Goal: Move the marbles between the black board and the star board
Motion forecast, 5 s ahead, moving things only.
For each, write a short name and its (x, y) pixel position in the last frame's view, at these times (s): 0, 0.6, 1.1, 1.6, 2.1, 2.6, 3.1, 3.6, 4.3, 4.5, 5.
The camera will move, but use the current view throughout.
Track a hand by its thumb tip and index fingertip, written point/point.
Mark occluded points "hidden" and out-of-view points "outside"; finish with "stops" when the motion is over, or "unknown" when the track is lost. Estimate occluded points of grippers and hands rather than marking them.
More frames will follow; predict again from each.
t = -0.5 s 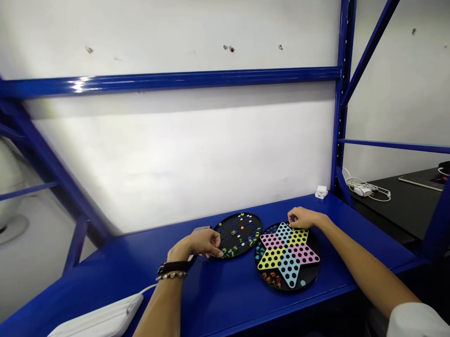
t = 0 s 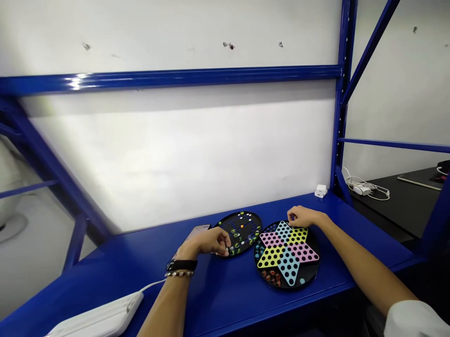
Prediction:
bunch of pale blue marbles: (228, 250) (235, 245) (239, 239) (289, 250) (293, 260) (299, 275) stops
left hand: (226, 257)/(227, 251) (237, 251)/(239, 245) (243, 244)/(241, 242) (298, 261)/(296, 254) (312, 273)/(310, 268) (246, 240)/(249, 237) (292, 252)/(294, 253) (291, 240)/(290, 244) (259, 232)/(258, 232) (253, 221)/(253, 225) (244, 213)/(242, 218)

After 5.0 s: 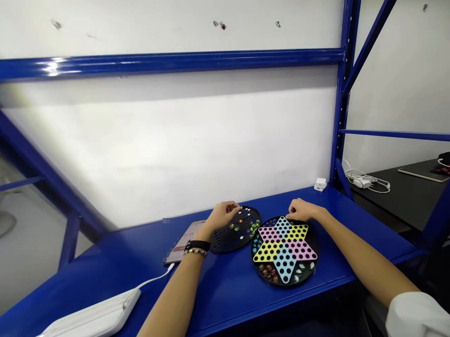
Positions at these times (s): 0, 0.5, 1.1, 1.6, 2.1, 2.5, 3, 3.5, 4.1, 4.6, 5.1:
pale blue marble: hidden hidden hidden hidden hidden (289, 236) (290, 276) (291, 277) hidden hidden hidden
left hand: (242, 208)/(240, 212) (237, 206)/(235, 210) (236, 208)/(235, 212) (236, 208)/(235, 211) (235, 206)/(234, 214) (233, 203)/(234, 213) (235, 206)/(235, 215) (239, 212)/(237, 219) (240, 227)/(240, 226) (241, 224)/(240, 223) (260, 222)/(262, 221)
right hand: (288, 219)/(298, 220) (293, 223)/(289, 221) (303, 227)/(296, 228) (310, 229)/(300, 232) (310, 229)/(300, 232) (294, 241)/(288, 239) (299, 285)/(289, 283) (297, 283)/(288, 276) (275, 234)/(281, 235) (274, 230)/(280, 232) (276, 228)/(280, 231)

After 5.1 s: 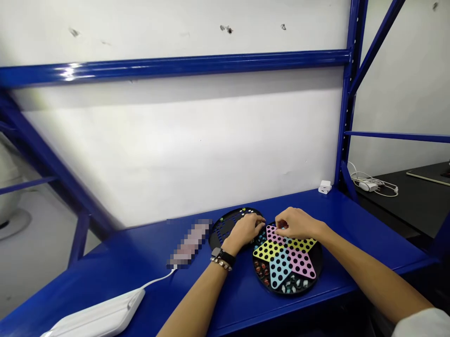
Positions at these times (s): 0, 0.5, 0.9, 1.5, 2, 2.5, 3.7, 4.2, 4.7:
bunch of yellow marbles: (259, 226) (258, 215) (282, 221) (287, 219) (289, 218) (287, 220) (289, 216) stops
left hand: (263, 224)/(266, 223) (264, 212)/(266, 211) (285, 219)/(288, 214) (261, 226)/(265, 223) (248, 238)/(244, 238) (236, 249)/(236, 244) (254, 225)/(254, 226) (258, 232)/(263, 230) (256, 234)/(260, 233)
right hand: (279, 231)/(283, 233) (271, 216)/(278, 221) (277, 202)/(278, 215) (281, 198)/(277, 214) (282, 197)/(280, 212) (278, 201)/(277, 215) (279, 198)/(292, 209) (277, 201)/(290, 212) (281, 199)/(282, 208)

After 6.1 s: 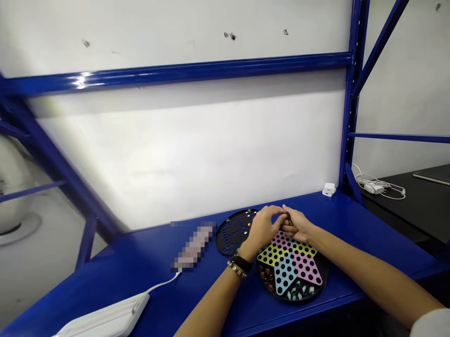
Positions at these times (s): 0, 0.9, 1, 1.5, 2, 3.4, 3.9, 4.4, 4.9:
bunch of yellow marbles: (288, 222) (296, 209) (295, 211) hidden hidden hidden hidden hidden hidden
bunch of green marbles: hidden hidden hidden (242, 249) (242, 249) (242, 249) (242, 249) (242, 249) (255, 238)
left hand: (282, 212)/(284, 211) (275, 200)/(275, 199) (295, 206)/(294, 206) (250, 209)/(250, 209) (241, 208)/(242, 213) (224, 210)/(225, 215) (231, 222)/(234, 217) (229, 226)/(232, 226) (261, 234)/(252, 241)
right hand: (283, 203)/(286, 214) (290, 196)/(291, 207) (290, 195)/(292, 207) (294, 221)/(308, 220) (304, 226)/(305, 226) (307, 225)/(303, 227) (305, 227)/(301, 227) (299, 224)/(299, 225) (294, 226)/(298, 226)

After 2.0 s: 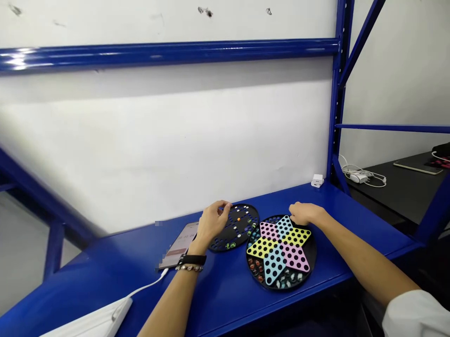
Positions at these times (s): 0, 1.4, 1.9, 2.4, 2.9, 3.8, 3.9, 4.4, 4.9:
bunch of green marbles: (231, 245) (231, 245) (231, 245) (231, 245) (244, 234) (248, 231) (248, 231) (240, 226) (289, 209)
left hand: (229, 205)/(230, 209) (211, 207)/(213, 213) (220, 219)/(223, 214) (218, 224)/(221, 223) (250, 229)/(242, 237) (254, 223)/(249, 239) (254, 223)/(249, 239) (246, 210)/(241, 231) (292, 197)/(289, 201)
right hand: (294, 219)/(295, 219) (297, 218)/(293, 220) (294, 219)/(291, 219) (289, 217)/(288, 218) (284, 219)/(288, 219) (281, 215)/(285, 218) (281, 216)/(285, 218) (277, 207)/(286, 215) (276, 189)/(283, 204)

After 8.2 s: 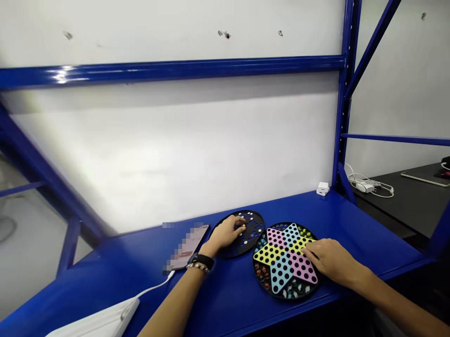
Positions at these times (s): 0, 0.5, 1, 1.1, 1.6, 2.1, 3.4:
left hand: (243, 227)/(244, 223) (246, 225)/(245, 225) (246, 226)/(245, 226) (246, 226)/(245, 226) (244, 226)/(245, 227) (245, 227)/(245, 226) (309, 251)/(308, 251)
right hand: (304, 247)/(313, 263) (300, 256)/(311, 262) (302, 253)/(310, 255) (302, 253)/(310, 256) (298, 255)/(309, 255) (302, 249)/(309, 255) (325, 231)/(328, 244)

